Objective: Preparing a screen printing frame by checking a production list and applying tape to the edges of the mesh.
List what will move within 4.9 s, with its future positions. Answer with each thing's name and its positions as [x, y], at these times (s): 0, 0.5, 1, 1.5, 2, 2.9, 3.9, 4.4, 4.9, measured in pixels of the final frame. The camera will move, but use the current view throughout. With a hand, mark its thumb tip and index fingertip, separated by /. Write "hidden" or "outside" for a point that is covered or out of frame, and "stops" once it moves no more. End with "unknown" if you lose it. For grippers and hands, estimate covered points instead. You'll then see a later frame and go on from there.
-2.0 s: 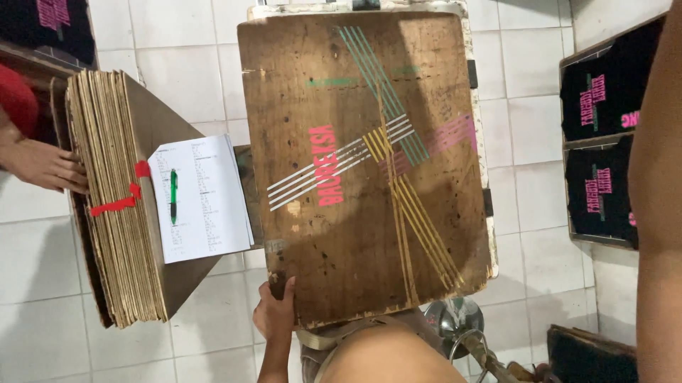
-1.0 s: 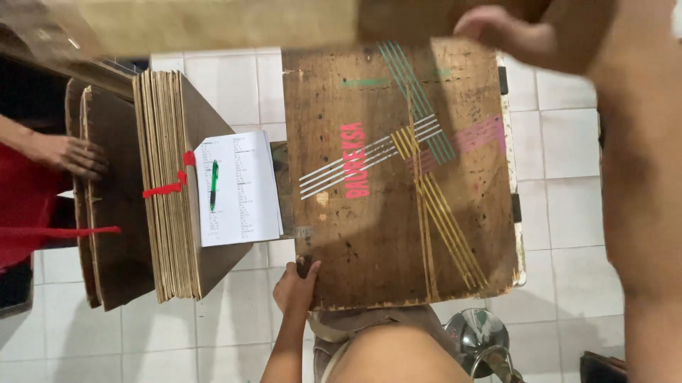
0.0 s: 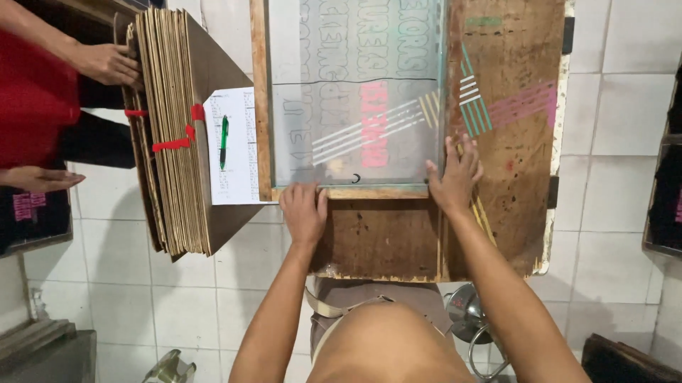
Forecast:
left hand: [325, 193]/[318, 184] [326, 171]/[314, 148] [332, 167]/[316, 141] [332, 168]/[317, 141] [332, 171]/[317, 143] [333, 169]/[319, 140] [333, 171]/[318, 144] stops
right hand: [424, 168]/[444, 143] [426, 164]/[451, 133] [428, 156]/[453, 130] [427, 156]/[453, 130] [409, 167]/[450, 129] [404, 172]/[448, 122] [417, 155]/[447, 125] stops

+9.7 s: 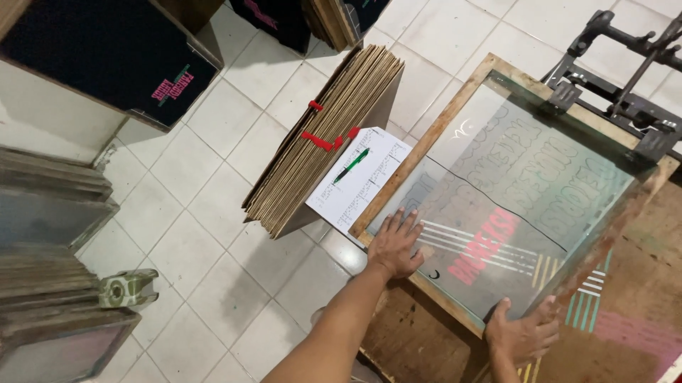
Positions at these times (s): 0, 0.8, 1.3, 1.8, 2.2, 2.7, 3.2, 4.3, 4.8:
wooden screen printing frame: [504, 198] [504, 199] [503, 200] [503, 200] [503, 200] [505, 202] [490, 210] [499, 217] [529, 219]
wooden board with colored stripe prints: [554, 296] [554, 296] [554, 296] [554, 296] [554, 296] [554, 296] [539, 320] outside hidden
left hand: [422, 252]/[421, 223] [422, 254]/[422, 224] [423, 254]/[422, 224] [422, 255]/[424, 225] [422, 253]/[425, 225] [424, 255]/[427, 227] [403, 282]/[409, 263] [396, 282]/[393, 264] [408, 289]/[414, 274]
right hand: [509, 302]/[557, 299] [511, 303]/[558, 299] [512, 302]/[558, 298] [510, 303]/[558, 298] [509, 302]/[558, 298] [510, 302]/[558, 298] outside outside unknown

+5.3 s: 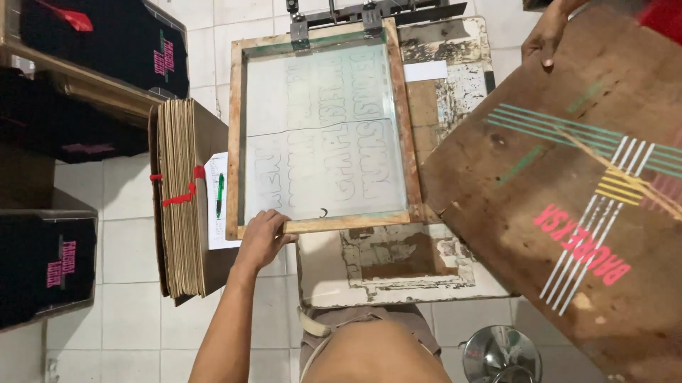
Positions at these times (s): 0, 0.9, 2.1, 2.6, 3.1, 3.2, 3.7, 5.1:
wooden screen printing frame: [322, 128] [326, 125] [320, 138] [316, 139] [316, 140] [313, 143] [315, 132] hidden
small round black device with blue cable: hidden hidden hidden [363, 260] [322, 242] [328, 240] [336, 238] [336, 238]
left hand: [294, 238]/[290, 223] [290, 233]/[284, 215] [295, 236]/[288, 221] [292, 237]/[287, 226] [292, 238]/[279, 237] [289, 240]/[279, 237] [292, 238]/[286, 231] [439, 369]/[440, 350]

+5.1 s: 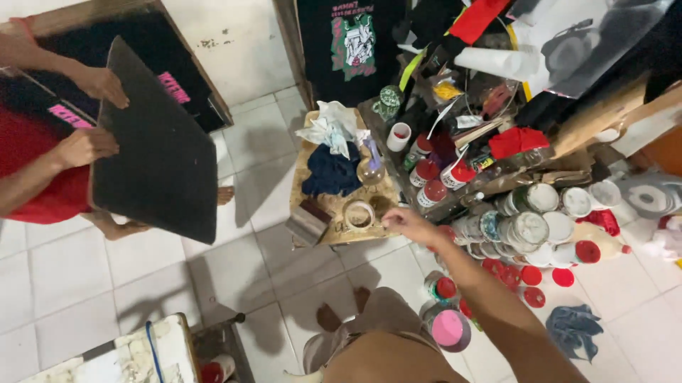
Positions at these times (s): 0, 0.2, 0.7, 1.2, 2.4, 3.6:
roll of clear tape: [358, 215] [358, 215] [337, 234] outside outside outside
left hand: [283, 349]/[272, 345] [278, 336]/[269, 333] [280, 364]/[275, 355] outside outside outside
right hand: [384, 221]/[383, 217] [388, 233]/[384, 223] [341, 248]/[339, 243] outside outside outside

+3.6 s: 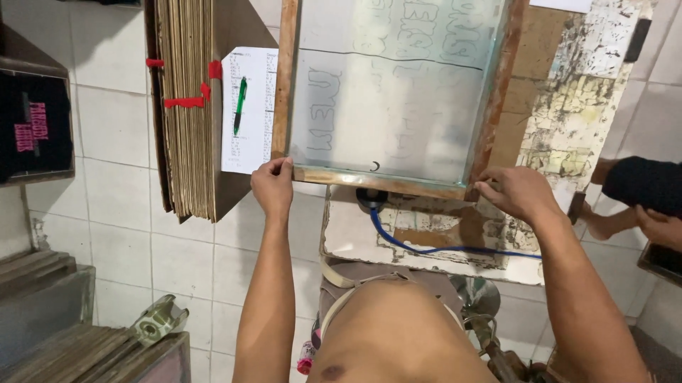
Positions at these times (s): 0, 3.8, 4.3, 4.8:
roll of clear tape: [494, 188] [511, 245] [510, 236] [510, 236]
strip of clear tape: [384, 178] hidden hidden outside
right hand: [477, 185]/[480, 184] [507, 268]/[508, 254] unknown

